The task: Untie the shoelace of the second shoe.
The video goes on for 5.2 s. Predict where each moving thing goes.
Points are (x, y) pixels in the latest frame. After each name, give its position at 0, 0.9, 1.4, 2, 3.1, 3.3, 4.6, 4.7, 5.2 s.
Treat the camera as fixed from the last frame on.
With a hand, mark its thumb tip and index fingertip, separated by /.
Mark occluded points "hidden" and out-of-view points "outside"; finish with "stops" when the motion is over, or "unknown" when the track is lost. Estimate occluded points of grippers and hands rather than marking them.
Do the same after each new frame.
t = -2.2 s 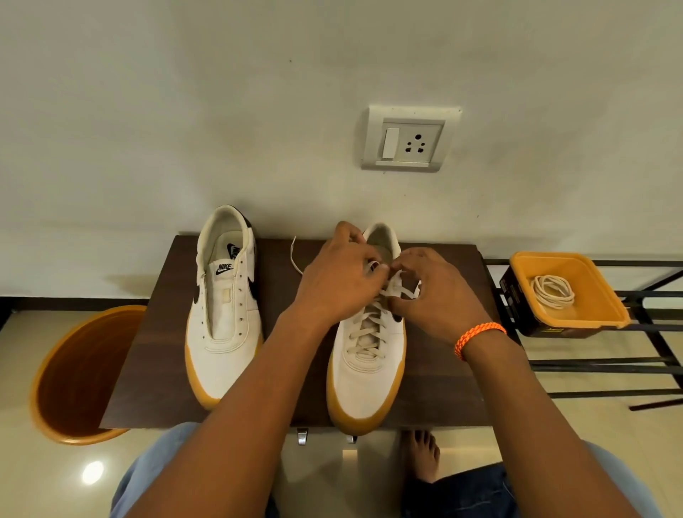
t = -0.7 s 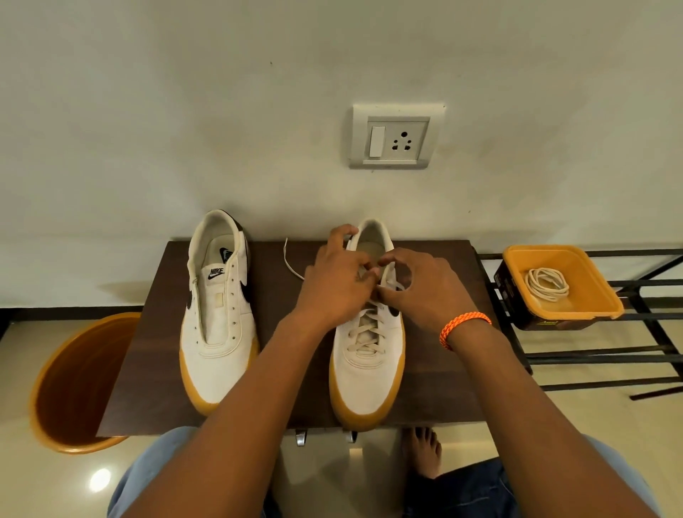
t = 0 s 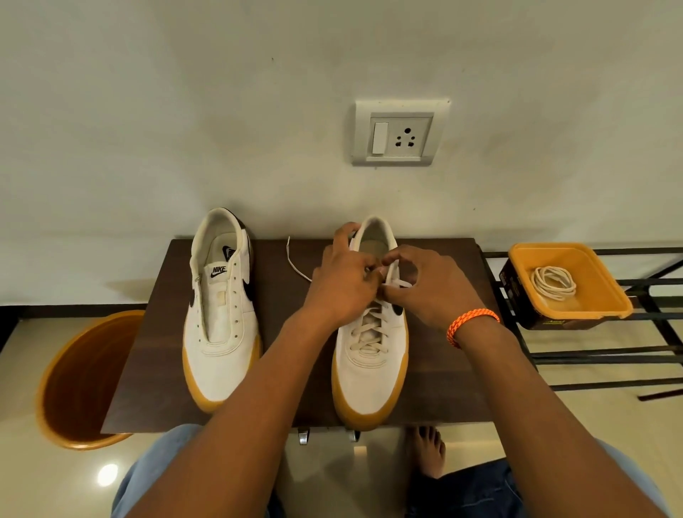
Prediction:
white shoelace: (369, 318) (366, 304) stops
left hand: (384, 270)/(382, 277) (306, 207)/(320, 223) (282, 214)/(300, 226) (365, 269)/(348, 286) (355, 268)/(352, 284) (356, 266)/(352, 281) stops
right hand: (380, 282)/(385, 267) (371, 271)/(368, 275) (495, 187)/(492, 194) (378, 272)/(373, 277) (373, 279)/(377, 295) (385, 265)/(381, 274) (375, 265)/(367, 264) (364, 273)/(361, 270) (375, 268)/(371, 268)

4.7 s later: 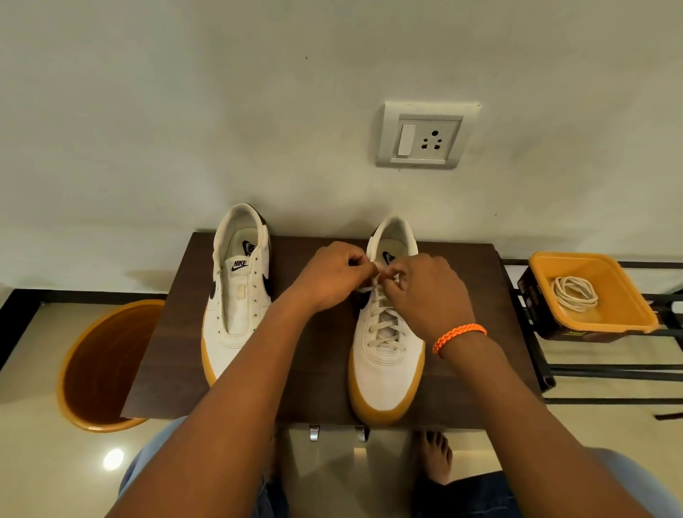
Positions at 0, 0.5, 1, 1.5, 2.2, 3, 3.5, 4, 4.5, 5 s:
left hand: (377, 265)/(370, 282) (378, 264)/(371, 283) (378, 264)/(372, 281) (378, 264)/(372, 280) (373, 225)/(384, 240) (397, 283)/(401, 280) (396, 278)/(393, 286) (405, 283)/(406, 288) (408, 280)/(409, 278) (380, 240)/(390, 238)
right hand: (383, 274)/(380, 271) (394, 269)/(390, 270) (423, 257)/(419, 263) (418, 261)/(422, 275) (504, 205)/(498, 210) (415, 272)/(399, 261) (416, 271)/(409, 273) (409, 275)/(406, 272) (414, 274)/(410, 272) (418, 275)/(411, 272)

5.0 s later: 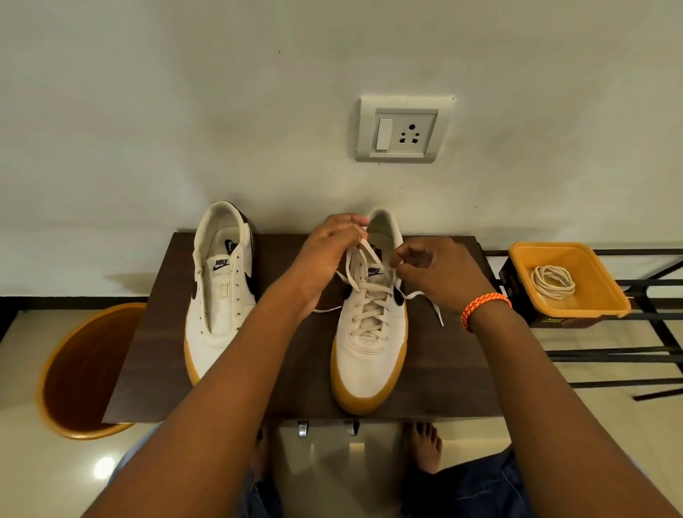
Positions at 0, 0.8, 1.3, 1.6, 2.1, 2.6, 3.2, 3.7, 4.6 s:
white shoelace: (370, 299) (372, 300) (374, 310) (374, 305) (373, 313) (372, 299) (368, 297) (369, 302) (373, 318)
left hand: (361, 234)/(372, 232) (382, 261)/(386, 261) (389, 277)/(391, 272) (383, 268)/(386, 274) (385, 276)/(389, 273) (351, 229)/(363, 234) (322, 234)/(327, 248) (333, 257)/(328, 270) (387, 294)/(387, 295)
right hand: (400, 268)/(393, 265) (398, 264)/(392, 265) (398, 264)/(393, 266) (398, 265)/(393, 266) (397, 266)/(393, 265) (395, 263)/(396, 268) (377, 259)/(381, 270) (492, 184)/(486, 198) (392, 268)/(390, 273)

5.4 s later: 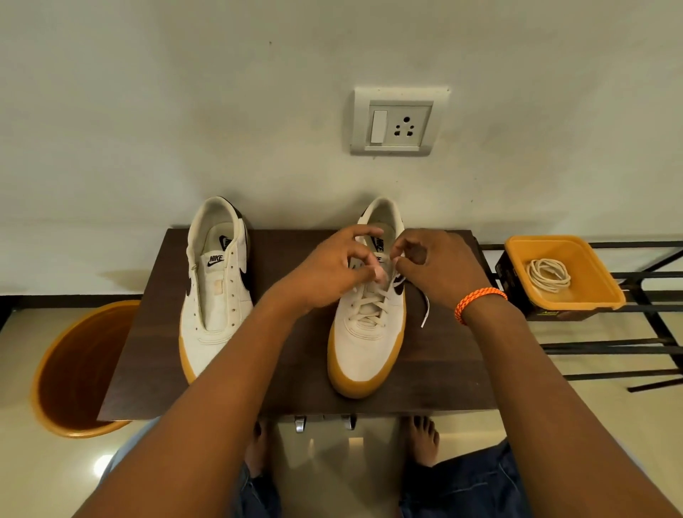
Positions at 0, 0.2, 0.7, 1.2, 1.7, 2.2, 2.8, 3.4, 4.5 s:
left hand: (380, 273)/(380, 281) (370, 256)/(367, 258) (381, 254)/(384, 259) (392, 278)/(379, 280) (387, 271)/(389, 266) (367, 247)/(378, 247) (336, 239)/(332, 250) (320, 275)/(303, 296) (364, 268)/(356, 277)
right hand: (400, 260)/(394, 259) (402, 261)/(397, 261) (403, 259)/(397, 260) (401, 260)/(397, 260) (402, 258)/(395, 261) (401, 259)/(396, 261) (394, 256)/(393, 262) (388, 254)/(384, 257) (370, 276)/(377, 287)

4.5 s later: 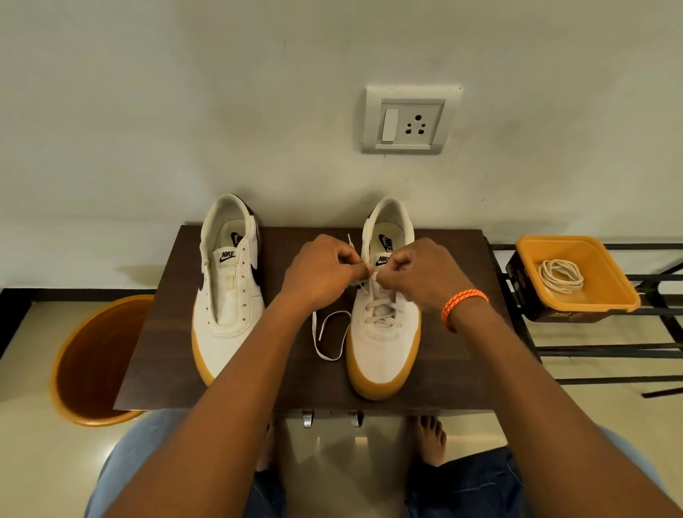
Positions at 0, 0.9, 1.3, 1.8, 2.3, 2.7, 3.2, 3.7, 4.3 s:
white shoelace: (378, 301) (379, 293) (379, 295) (376, 299) (375, 299) (376, 300) (377, 294) (378, 298) (391, 308)
left hand: (373, 266)/(365, 275) (376, 263)/(366, 272) (375, 263)/(366, 272) (372, 264)/(364, 273) (370, 263)/(364, 272) (373, 262)/(365, 273) (374, 262)/(364, 273) (372, 263)/(365, 275) (393, 290)/(397, 290)
right hand: (379, 274)/(386, 285) (413, 250)/(411, 256) (387, 264)/(389, 278) (374, 270)/(372, 279) (375, 270)/(377, 281) (386, 263)/(376, 258) (419, 240)/(416, 258) (396, 258)/(408, 281) (430, 244)/(411, 224)

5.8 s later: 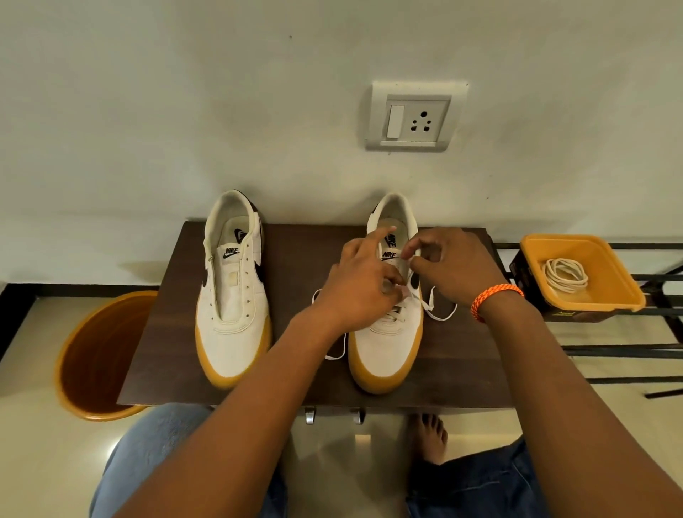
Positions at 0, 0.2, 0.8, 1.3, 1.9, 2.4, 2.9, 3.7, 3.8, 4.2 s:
white shoelace: (398, 307) (393, 307) (403, 302) (392, 283) (393, 287) (390, 294) (397, 304) (398, 303) (395, 304) (387, 295)
left hand: (411, 290)/(407, 287) (406, 290)/(403, 291) (401, 291)/(409, 288) (382, 243)/(391, 242) (390, 256)/(392, 268) (382, 246)/(401, 260) (401, 282)/(400, 286) (404, 279)/(401, 277) (400, 278)/(399, 280) (391, 275)/(390, 285)

